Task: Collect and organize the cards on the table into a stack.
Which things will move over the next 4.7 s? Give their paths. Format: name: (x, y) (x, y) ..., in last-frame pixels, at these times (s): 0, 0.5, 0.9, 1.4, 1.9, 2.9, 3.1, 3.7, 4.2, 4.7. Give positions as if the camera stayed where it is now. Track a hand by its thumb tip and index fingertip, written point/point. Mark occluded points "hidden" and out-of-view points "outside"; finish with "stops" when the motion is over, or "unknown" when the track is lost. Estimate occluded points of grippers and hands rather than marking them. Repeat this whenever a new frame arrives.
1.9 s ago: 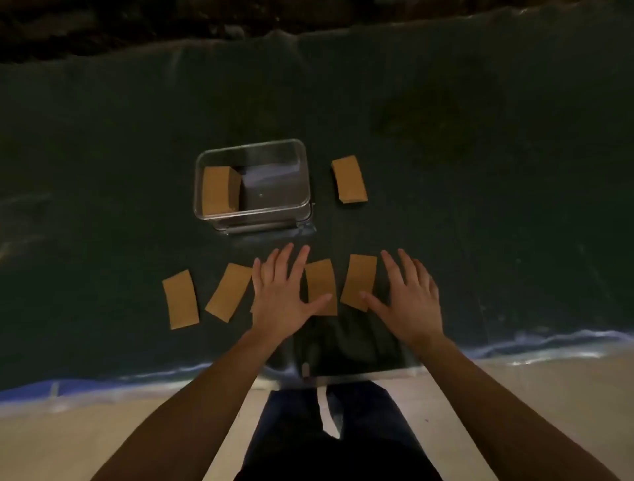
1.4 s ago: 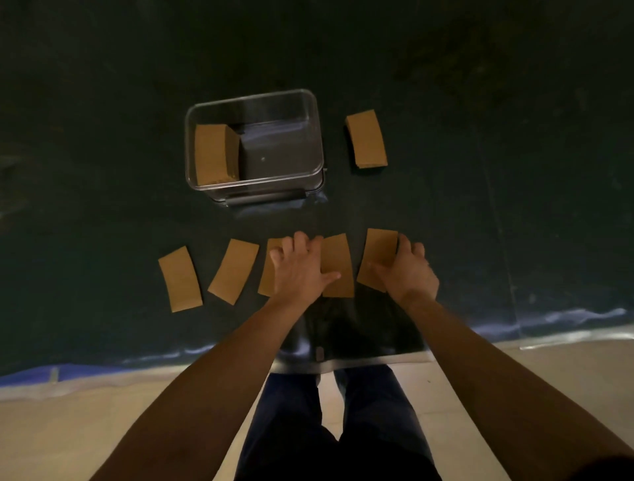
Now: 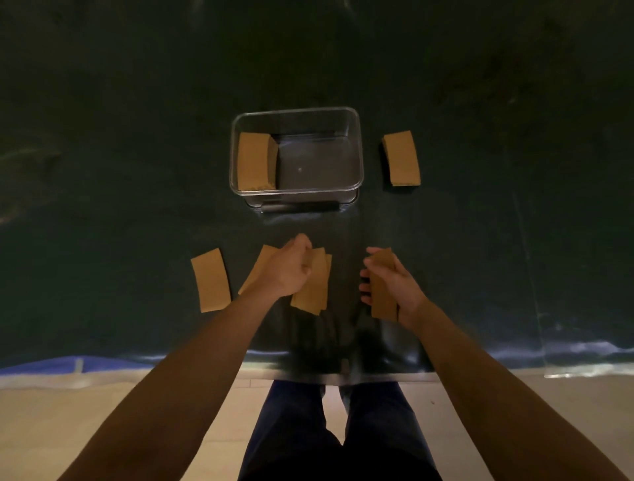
brown cardboard card: (211, 281) (211, 281) (211, 281) (211, 281) (211, 281) (256, 286) (281, 278) hidden hidden hidden
brown cardboard card: (260, 270) (260, 270) (260, 270) (260, 270) (266, 279) (265, 281) hidden hidden hidden hidden
brown cardboard card: (311, 283) (334, 274) hidden hidden hidden hidden hidden hidden hidden hidden
brown cardboard card: (383, 285) (345, 275) (321, 276) (311, 275) (334, 281) (300, 277) (295, 277) (300, 279) (337, 272) (441, 239)
left hand: (311, 267)/(313, 250) (328, 261)/(328, 243) (326, 317)/(332, 224) (315, 317)/(319, 230) (268, 280)/(276, 244) (242, 274)/(246, 258) (272, 260)/(273, 243) (300, 275)/(308, 225) (339, 321)/(359, 217) (449, 289)/(482, 189)
right hand: (361, 263)/(363, 251) (331, 228)/(303, 258) (313, 223)/(296, 239) (316, 226)/(294, 245) (350, 241)/(324, 253) (306, 232)/(284, 245) (299, 235)/(266, 258) (316, 229)/(287, 240) (357, 213)/(322, 228) (451, 179)/(404, 206)

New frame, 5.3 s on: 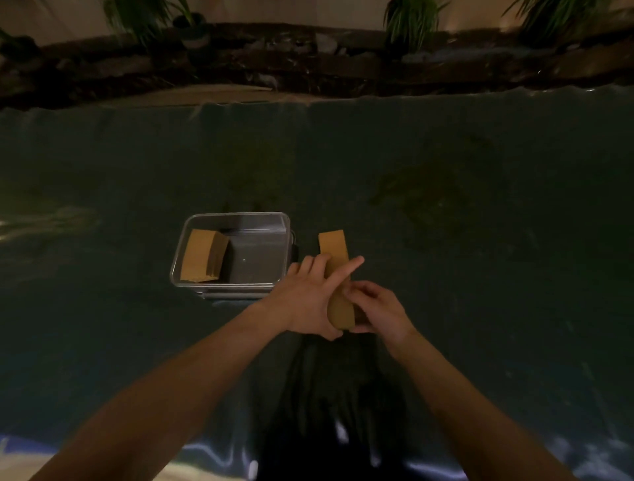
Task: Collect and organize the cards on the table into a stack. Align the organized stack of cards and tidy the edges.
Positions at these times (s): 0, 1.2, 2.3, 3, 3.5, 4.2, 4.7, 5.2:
stack of brown cardboard cards: (334, 248) (333, 253) (337, 267) (228, 366) (184, 360) (188, 349) (195, 351) (197, 350)
left hand: (342, 335)/(361, 255) (321, 249)/(324, 253) (329, 278)/(314, 263) (223, 342)/(223, 351) (172, 340)/(177, 349) (165, 330)/(177, 331) (131, 339)/(142, 321) (149, 331)/(166, 320)
right hand: (344, 284)/(341, 285) (340, 249)/(347, 247) (331, 276)/(347, 266) (231, 387)/(233, 366) (182, 374)/(186, 353) (191, 366)/(201, 340) stops

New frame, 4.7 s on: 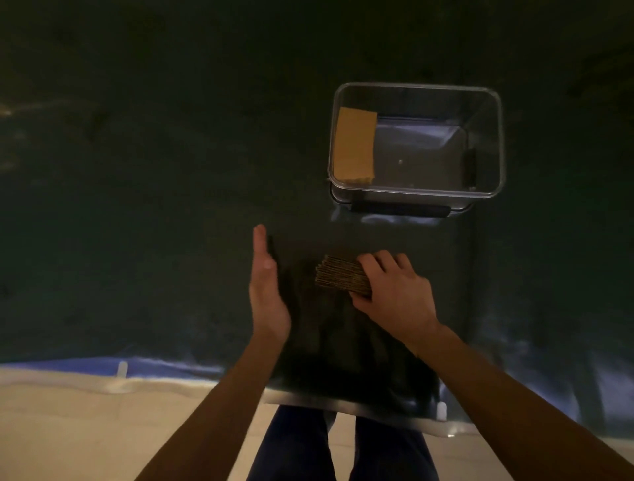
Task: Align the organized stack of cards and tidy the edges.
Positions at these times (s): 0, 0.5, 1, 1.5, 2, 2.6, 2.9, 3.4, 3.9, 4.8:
stack of brown cardboard cards: (349, 276) (354, 276) (354, 277) (350, 278) (369, 280) (367, 279) (365, 279) (362, 279) (354, 278) (353, 278)
left hand: (283, 256)/(280, 235) (308, 248)/(309, 235) (318, 260)/(323, 238) (350, 301)/(349, 257) (349, 295)/(347, 262) (344, 297)/(346, 263) (344, 295)/(343, 262) (342, 296)/(345, 264) (335, 296)/(336, 265) (324, 293)/(326, 263)
right hand: (352, 296)/(361, 264) (354, 297)/(362, 265) (356, 297)/(357, 258) (356, 297)/(356, 259) (450, 297)/(481, 267) (390, 297)/(421, 261) (371, 310)/(398, 261) (372, 297)/(380, 265) (367, 297)/(377, 264) (366, 300)/(380, 266)

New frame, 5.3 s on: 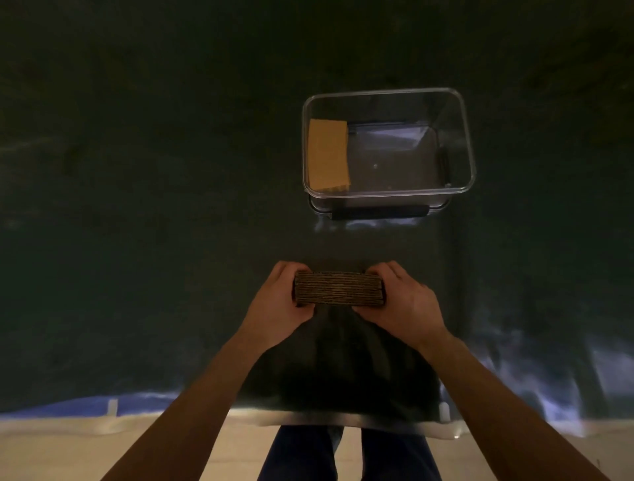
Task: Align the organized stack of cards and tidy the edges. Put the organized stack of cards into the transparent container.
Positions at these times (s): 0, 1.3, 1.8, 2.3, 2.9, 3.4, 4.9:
stack of brown cardboard cards: (339, 289) (319, 288) (320, 280) (327, 293) (324, 272) (357, 289) (492, 174)
left hand: (312, 305)/(310, 275) (321, 299)/(308, 272) (324, 305)/(314, 261) (328, 314)/(325, 264) (325, 291)/(326, 241) (336, 228)/(339, 219) (487, 150)/(448, 144)
right hand: (353, 309)/(366, 276) (322, 310)/(318, 269) (313, 305)/(321, 261) (312, 308)/(325, 271) (312, 305)/(327, 271) (338, 312)/(347, 260) (509, 120)/(492, 132)

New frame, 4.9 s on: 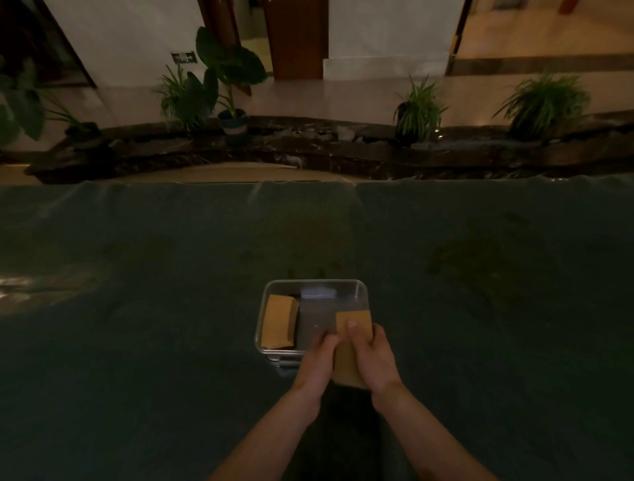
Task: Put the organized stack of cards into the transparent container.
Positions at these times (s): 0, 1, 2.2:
stack of brown cardboard cards: (352, 347) (345, 320) (352, 324)
left hand: (342, 333)/(333, 324) (341, 316)/(335, 312) (347, 322)/(345, 320)
right hand: (349, 318)/(355, 319) (367, 305)/(363, 298) (367, 305)/(365, 297)

